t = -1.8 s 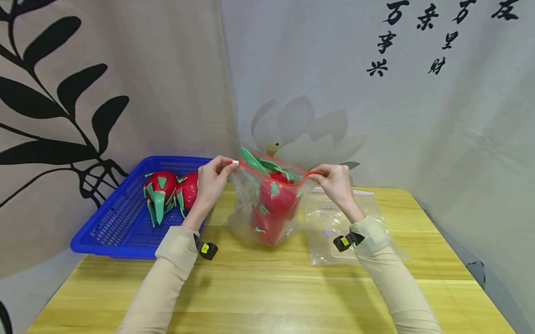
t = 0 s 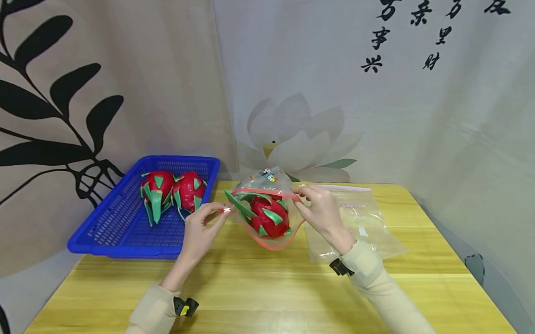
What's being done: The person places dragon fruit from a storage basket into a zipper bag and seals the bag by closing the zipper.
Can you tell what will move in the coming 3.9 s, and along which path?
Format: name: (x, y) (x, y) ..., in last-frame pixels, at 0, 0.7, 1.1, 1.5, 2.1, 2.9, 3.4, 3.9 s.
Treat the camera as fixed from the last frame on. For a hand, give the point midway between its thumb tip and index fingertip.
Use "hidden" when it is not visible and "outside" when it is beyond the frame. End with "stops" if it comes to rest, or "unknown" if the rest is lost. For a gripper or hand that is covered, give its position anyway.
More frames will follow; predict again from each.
clear bag with red zipper: (265, 206) (258, 222) (252, 224) (249, 225) (248, 224) (245, 213) (249, 210) (253, 201)
red dragon fruit with green leaves: (269, 217) (266, 234) (263, 235) (261, 237) (262, 236) (263, 224) (264, 216) (265, 207)
red dragon fruit with green leaves: hidden (249, 205) (247, 206) (244, 206) (245, 207) (238, 201) (241, 201) hidden
left hand: (223, 211) (213, 251) (211, 255) (246, 265) (257, 260) (259, 235) (256, 224) (260, 214)
right hand: (289, 195) (279, 209) (269, 211) (266, 215) (276, 217) (270, 197) (277, 206) (272, 193)

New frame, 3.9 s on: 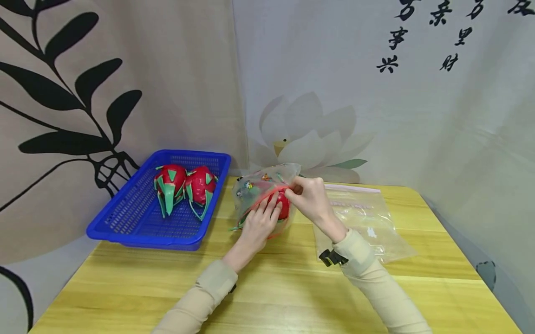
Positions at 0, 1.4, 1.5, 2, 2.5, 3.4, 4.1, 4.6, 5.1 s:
clear bag with red zipper: (264, 198) (272, 195) (275, 196) (281, 197) (281, 196) (284, 199) (283, 201) (283, 190) (284, 193)
red dragon fruit with green leaves: (275, 204) (283, 199) (286, 200) (292, 201) (289, 205) (300, 211) (298, 213) (298, 200) (298, 204)
red dragon fruit with green leaves: hidden hidden hidden hidden (268, 227) (270, 229) (267, 229) (269, 213) (268, 216)
left hand: (270, 210) (264, 212) (263, 215) (245, 225) (240, 177) (243, 174) (238, 168) (229, 164) (237, 169)
right hand: (283, 191) (301, 169) (305, 167) (311, 162) (322, 159) (316, 178) (319, 183) (323, 169) (317, 176)

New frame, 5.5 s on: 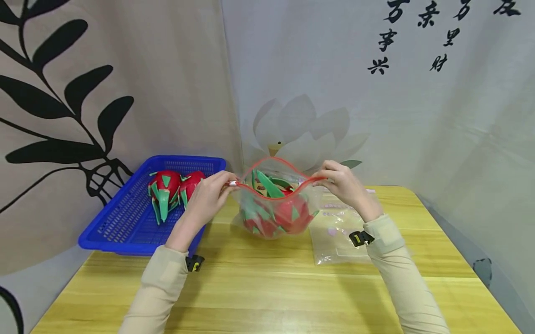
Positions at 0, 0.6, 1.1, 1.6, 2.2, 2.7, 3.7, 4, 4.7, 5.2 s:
left hand: (233, 185) (231, 183) (232, 185) (238, 186) (238, 186) (235, 186) (230, 183) (231, 184) (245, 185) (252, 190)
right hand: (308, 183) (319, 178) (320, 176) (270, 174) (249, 180) (239, 185) (251, 180) (252, 181) (262, 180) (265, 188)

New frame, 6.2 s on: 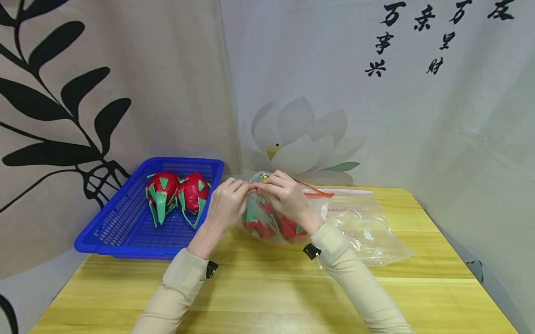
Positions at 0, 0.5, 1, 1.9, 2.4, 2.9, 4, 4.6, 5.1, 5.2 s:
clear bag with red zipper: (278, 209) (276, 208) (272, 207) (275, 211) (277, 227) (278, 228) (270, 221) stops
red dragon fruit with green leaves: (291, 223) (291, 222) (289, 218) (290, 221) (294, 242) (295, 238) (288, 222) stops
red dragon fruit with green leaves: (259, 224) (257, 222) (254, 222) (255, 223) hidden hidden (258, 209) stops
left hand: (249, 188) (244, 186) (232, 188) (230, 197) (231, 228) (239, 229) (223, 252) (259, 247) (302, 209) (308, 202)
right hand: (251, 189) (261, 187) (278, 189) (317, 192) (318, 221) (313, 215) (306, 251) (307, 243) (334, 203) (341, 197)

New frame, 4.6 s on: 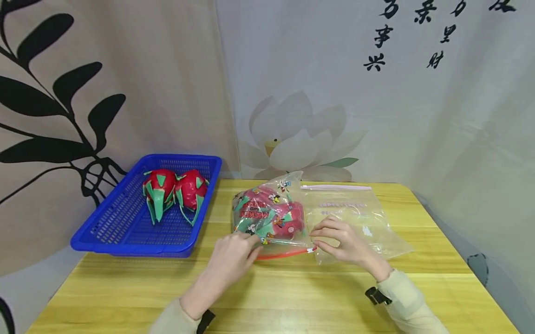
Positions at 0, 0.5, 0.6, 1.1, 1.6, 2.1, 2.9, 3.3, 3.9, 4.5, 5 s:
clear bag with pink zipper: (350, 223) (350, 223) (350, 223) (350, 223) (350, 223) (350, 223) (360, 221) (365, 211) (370, 196) (371, 180) (368, 180)
left hand: (257, 244) (300, 206) (307, 198) (311, 186) (312, 202) (312, 208) (317, 207) (319, 198) (315, 183) (312, 173) (309, 172)
right hand: (306, 240) (333, 200) (340, 194) (366, 188) (375, 205) (376, 211) (393, 212) (399, 200) (408, 184) (414, 173) (408, 181)

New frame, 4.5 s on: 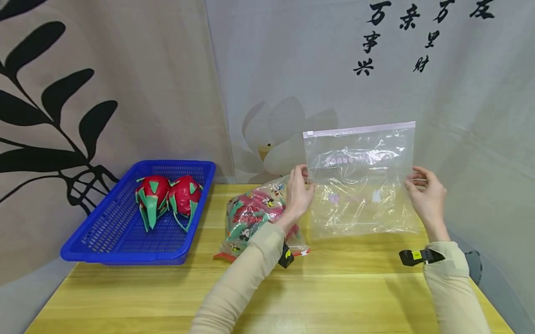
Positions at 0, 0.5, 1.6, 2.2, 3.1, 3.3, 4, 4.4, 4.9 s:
clear bag with pink zipper: (362, 181) (359, 180) (350, 188) (348, 198) (345, 200) (341, 200) (337, 205) (333, 201) (332, 202)
left hand: (305, 176) (302, 174) (317, 163) (313, 169) (313, 189) (313, 198) (309, 210) (291, 219) (294, 201)
right hand: (404, 174) (399, 181) (387, 198) (389, 181) (331, 182) (334, 175) (334, 176) (347, 167) (335, 171)

